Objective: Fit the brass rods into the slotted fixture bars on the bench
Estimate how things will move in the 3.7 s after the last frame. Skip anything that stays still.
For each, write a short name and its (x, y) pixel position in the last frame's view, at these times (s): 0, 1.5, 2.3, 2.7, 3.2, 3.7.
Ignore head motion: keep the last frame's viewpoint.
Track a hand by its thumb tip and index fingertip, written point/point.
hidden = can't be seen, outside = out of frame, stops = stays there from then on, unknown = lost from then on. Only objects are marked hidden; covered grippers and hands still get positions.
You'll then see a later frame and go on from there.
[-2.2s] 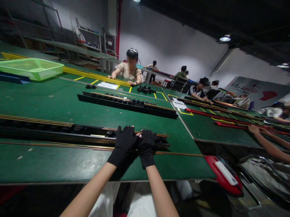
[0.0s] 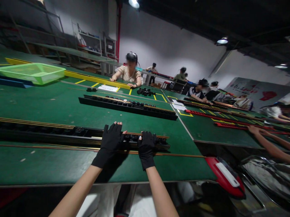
left hand: (122, 134)/(122, 128) (117, 135)/(117, 127) (124, 137)/(125, 130) (125, 137)/(126, 130) (133, 137)/(132, 129) (135, 137)/(133, 131)

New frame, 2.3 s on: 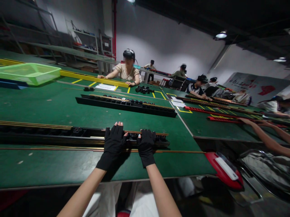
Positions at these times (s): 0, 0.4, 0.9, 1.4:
left hand: (123, 136)/(124, 128) (124, 135)/(125, 128) (132, 135)/(131, 127) (134, 135)/(132, 129)

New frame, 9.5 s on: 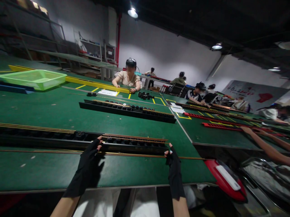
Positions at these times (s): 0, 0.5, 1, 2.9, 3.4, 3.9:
left hand: (101, 150)/(102, 138) (103, 146)/(102, 136) (108, 139)/(110, 132) unknown

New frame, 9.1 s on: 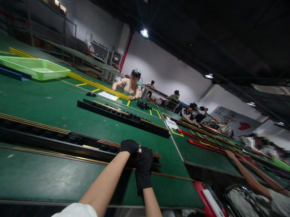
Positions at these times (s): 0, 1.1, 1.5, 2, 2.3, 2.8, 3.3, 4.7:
left hand: (139, 146)/(136, 147) (139, 149)/(137, 149) (139, 149)/(137, 149) (132, 147)/(129, 146) (128, 147)/(129, 144) (126, 145)/(124, 143) (116, 144)/(118, 142) (107, 141)/(108, 137)

